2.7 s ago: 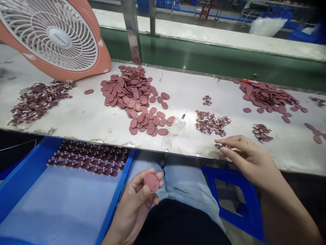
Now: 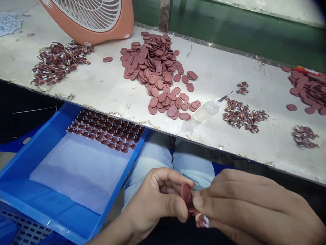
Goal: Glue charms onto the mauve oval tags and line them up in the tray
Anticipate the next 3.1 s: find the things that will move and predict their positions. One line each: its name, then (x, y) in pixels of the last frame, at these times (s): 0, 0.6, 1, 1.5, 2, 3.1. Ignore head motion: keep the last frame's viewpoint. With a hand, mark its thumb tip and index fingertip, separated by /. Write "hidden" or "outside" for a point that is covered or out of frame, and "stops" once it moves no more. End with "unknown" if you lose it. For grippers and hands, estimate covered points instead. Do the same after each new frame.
mauve oval tag: (186, 195) (177, 181) (173, 178) (161, 149) (115, 154) (123, 154)
small brown and white charm: (201, 218) (184, 193) (179, 182) (155, 158) (113, 156) (122, 156)
left hand: (191, 214)/(190, 189) (178, 187)/(180, 181) (166, 179)/(176, 179) (156, 169)/(152, 164) (119, 153)/(118, 155) (128, 154)/(126, 154)
right hand: (207, 222)/(193, 213) (194, 201)/(183, 198) (187, 189)/(179, 179) (164, 163)/(158, 159) (156, 169)/(152, 167) (173, 162)/(168, 159)

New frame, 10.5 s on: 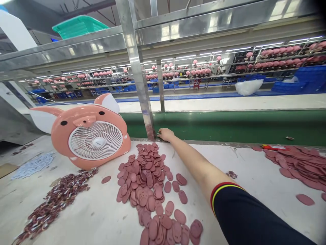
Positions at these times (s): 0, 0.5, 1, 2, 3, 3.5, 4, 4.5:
small brown and white charm: hidden (219, 159) outside hidden hidden hidden hidden hidden

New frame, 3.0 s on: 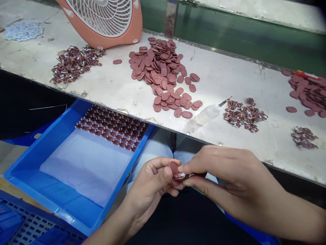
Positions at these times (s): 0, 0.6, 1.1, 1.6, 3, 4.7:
mauve oval tag: (175, 171) (173, 172) (174, 181) (172, 175) (144, 136) hidden
small brown and white charm: (181, 176) (181, 182) (181, 186) (181, 191) (139, 144) hidden
left hand: (172, 168)/(178, 172) (172, 170)/(179, 167) (178, 190)/(179, 174) (171, 181)/(178, 171) (142, 146)/(140, 148) (90, 118)/(77, 109)
right hand: (188, 182)/(181, 183) (189, 189)/(178, 181) unknown

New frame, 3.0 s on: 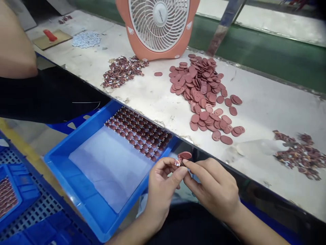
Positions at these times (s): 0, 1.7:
left hand: (185, 167)/(178, 167) (129, 123)/(122, 114)
right hand: (186, 169)/(184, 162) (284, 168)/outside

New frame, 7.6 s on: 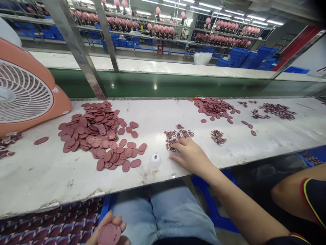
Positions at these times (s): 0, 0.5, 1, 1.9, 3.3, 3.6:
mauve oval tag: hidden hidden (129, 235) outside outside outside
small brown and white charm: hidden (171, 146) (183, 171) outside outside outside
right hand: (173, 151)/(173, 146) (168, 149)/(168, 144) (183, 167)/(179, 171) outside outside outside

